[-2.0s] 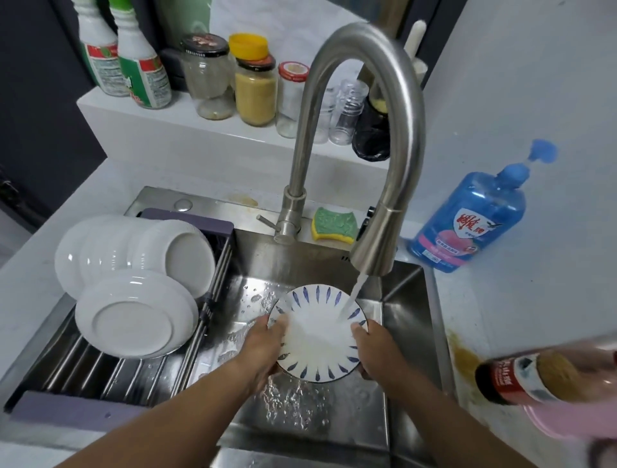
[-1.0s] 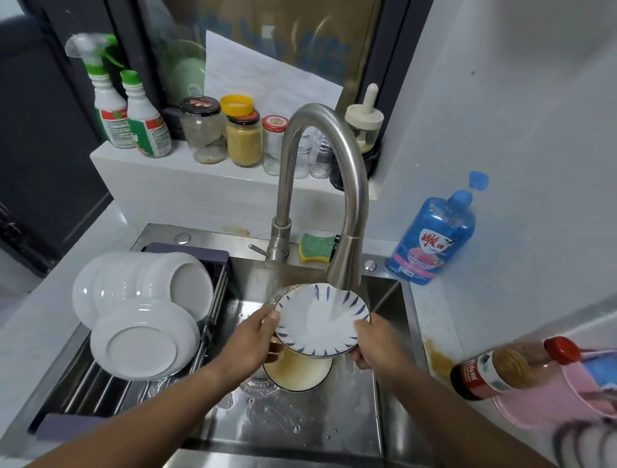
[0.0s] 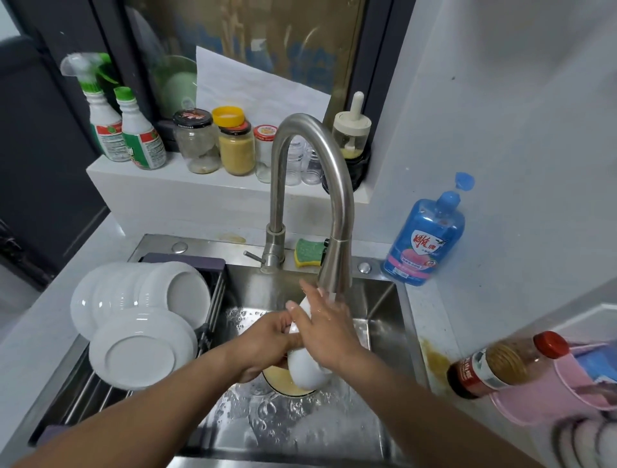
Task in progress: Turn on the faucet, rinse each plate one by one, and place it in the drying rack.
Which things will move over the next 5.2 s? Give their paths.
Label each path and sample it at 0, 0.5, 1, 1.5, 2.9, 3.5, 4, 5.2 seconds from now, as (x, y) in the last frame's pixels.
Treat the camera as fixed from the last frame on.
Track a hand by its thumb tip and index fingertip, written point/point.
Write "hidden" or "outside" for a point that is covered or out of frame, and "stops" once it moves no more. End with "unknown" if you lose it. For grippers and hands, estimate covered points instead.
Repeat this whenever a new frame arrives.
white plate with blue leaf pattern: (308, 355) (307, 324) (309, 332) (298, 324) (319, 320) (321, 323) (321, 316) (304, 335)
left hand: (313, 333)/(319, 328) (286, 336)/(295, 321) (302, 296)/(314, 303) (290, 311)/(295, 314) (280, 283)/(300, 306) (320, 287)/(293, 274) (274, 294)/(299, 305) (280, 333)/(284, 316)
right hand: (291, 300)/(301, 279) (332, 284)/(328, 307) (310, 270)/(327, 281) (311, 299)/(314, 304) (366, 284)/(349, 305) (364, 292)/(342, 308) (368, 302)/(349, 314) (359, 345)/(335, 336)

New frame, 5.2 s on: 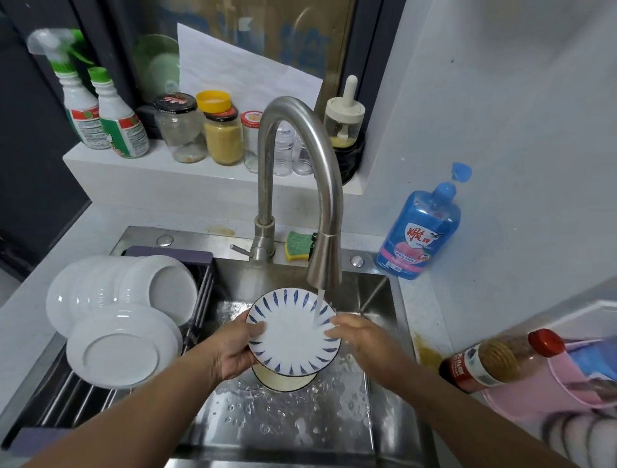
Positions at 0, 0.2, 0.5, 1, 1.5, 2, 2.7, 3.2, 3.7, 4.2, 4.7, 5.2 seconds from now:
white plate with blue leaf pattern: (293, 331) (293, 324) (303, 315) (295, 319) (300, 312) (270, 323) (174, 313) (126, 351) (137, 352) (114, 351) (118, 355) (118, 355)
ribbed white plate with dark rim: (282, 380) (282, 380) (282, 380) (282, 380) (282, 380) (282, 380) (282, 380) (282, 380) (282, 380) (282, 380) (282, 380) (286, 352)
left hand: (268, 330)/(273, 312) (266, 317)/(270, 308) (278, 310)/(286, 314) (261, 306)/(270, 293) (264, 348)/(275, 335) (227, 326)/(237, 320) (123, 334)/(110, 296) (70, 376)/(56, 343) (84, 377)/(70, 346) (143, 342)/(145, 299) (241, 331)/(241, 318) (261, 347)/(264, 339)
right hand: (350, 341)/(325, 332) (348, 313)/(344, 300) (343, 297)/(337, 298) (324, 327)/(318, 328) (340, 314)/(328, 324) (305, 330)/(304, 319) (185, 318)/(216, 300) (127, 356)/(159, 336) (144, 354)/(170, 340) (184, 339)/(202, 328) (306, 337)/(303, 339) (320, 351)/(328, 352)

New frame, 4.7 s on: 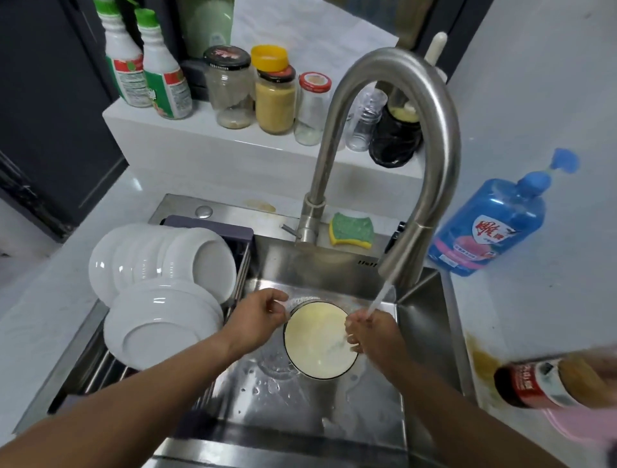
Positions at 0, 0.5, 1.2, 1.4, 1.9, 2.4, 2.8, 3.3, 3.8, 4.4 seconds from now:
ribbed white plate with dark rim: (321, 340) (323, 339) (326, 343) (331, 345) (346, 319) (349, 301) (364, 302) (363, 326) (357, 322) (363, 293)
left hand: (285, 316)/(285, 302) (298, 331)/(300, 323) (294, 342)/(297, 336) (296, 348)/(300, 332) (305, 342)/(305, 307) (308, 307)/(306, 278) (337, 317)/(329, 279) (343, 340)/(347, 337) (344, 308)/(346, 306) (344, 313)/(327, 272)
right hand: (351, 328)/(349, 331) (357, 341)/(366, 343) (360, 363)/(363, 358) (368, 365)/(373, 359) (386, 325)/(381, 321) (391, 313)/(382, 309) (412, 310)/(401, 306) (408, 290)/(398, 312) (364, 322)/(374, 277) (381, 290)/(394, 272)

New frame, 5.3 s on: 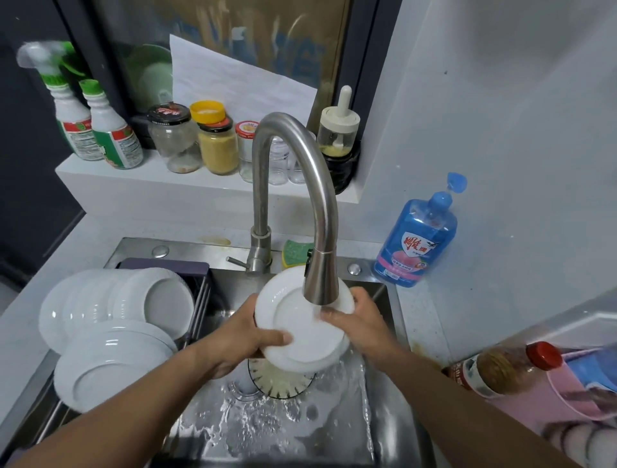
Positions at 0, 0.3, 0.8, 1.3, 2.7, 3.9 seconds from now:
ribbed white plate with dark rim: (304, 320) (304, 329) (305, 342) (305, 356) (291, 325) (286, 370)
left hand: (293, 340)/(284, 296) (287, 323)/(295, 309) (289, 325)/(296, 320) (301, 343)/(307, 326) (228, 333)/(253, 340) (257, 375)/(273, 361)
right hand: (317, 314)/(335, 297) (323, 294)/(329, 294) (309, 303)/(314, 295) (300, 301)/(307, 299) (344, 324)/(328, 328) (301, 358)/(315, 378)

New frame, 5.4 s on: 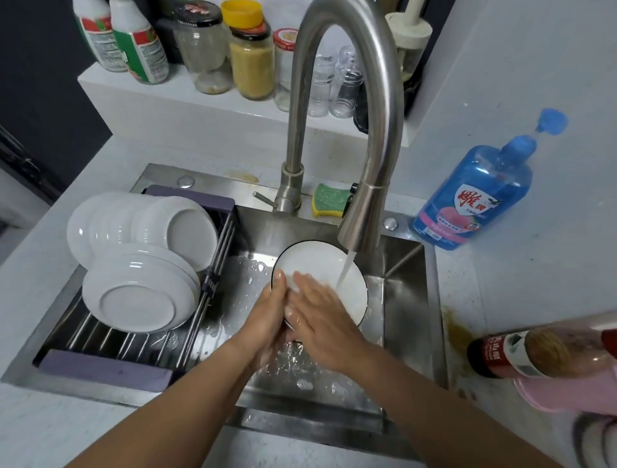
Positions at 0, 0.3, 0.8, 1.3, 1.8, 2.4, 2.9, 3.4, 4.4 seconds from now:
ribbed white plate with dark rim: (320, 284) (308, 291) (313, 282) (326, 272) (309, 281) (196, 265) (138, 296) (145, 297) (134, 296)
left hand: (280, 268)/(304, 283) (270, 259)/(288, 271) (285, 267)/(290, 268) (304, 317)/(307, 279) (276, 288)/(277, 269) (142, 269)/(135, 238) (90, 313)/(70, 274) (101, 311)/(88, 278) (291, 276)/(286, 264)
right hand: (288, 309)/(282, 280) (335, 322)/(329, 306) (359, 268)/(368, 242) (376, 280)/(363, 284) (353, 277)/(342, 293) (224, 269)/(231, 259) (150, 297)/(172, 291) (156, 301)/(185, 288) (329, 301)/(329, 296)

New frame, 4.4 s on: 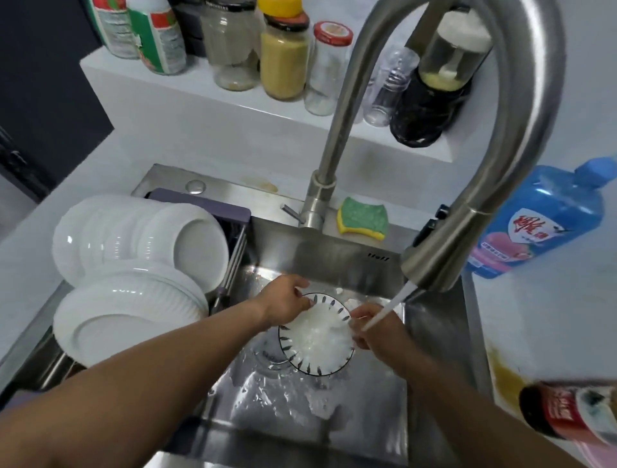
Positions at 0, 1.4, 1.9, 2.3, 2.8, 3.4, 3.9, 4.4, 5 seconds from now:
white plate with blue leaf pattern: (317, 335) (326, 344) (345, 331) (335, 340) (353, 327) (349, 330) (344, 328) (340, 324) (346, 325)
left hand: (313, 301)/(306, 285) (289, 365)/(303, 334) (306, 370)/(322, 344) (296, 334)/(306, 338) (331, 336)/(337, 310) (334, 314)/(341, 314) (364, 286)/(331, 262) (344, 258)/(314, 275) (352, 339)/(350, 319)
right hand: (354, 331)/(355, 326) (344, 347)/(349, 321) (325, 388)/(312, 349) (379, 371)/(366, 361) (396, 299)/(384, 298) (361, 266)/(351, 271) (396, 285)/(383, 304) (416, 285)/(389, 310) (400, 288)/(381, 308)

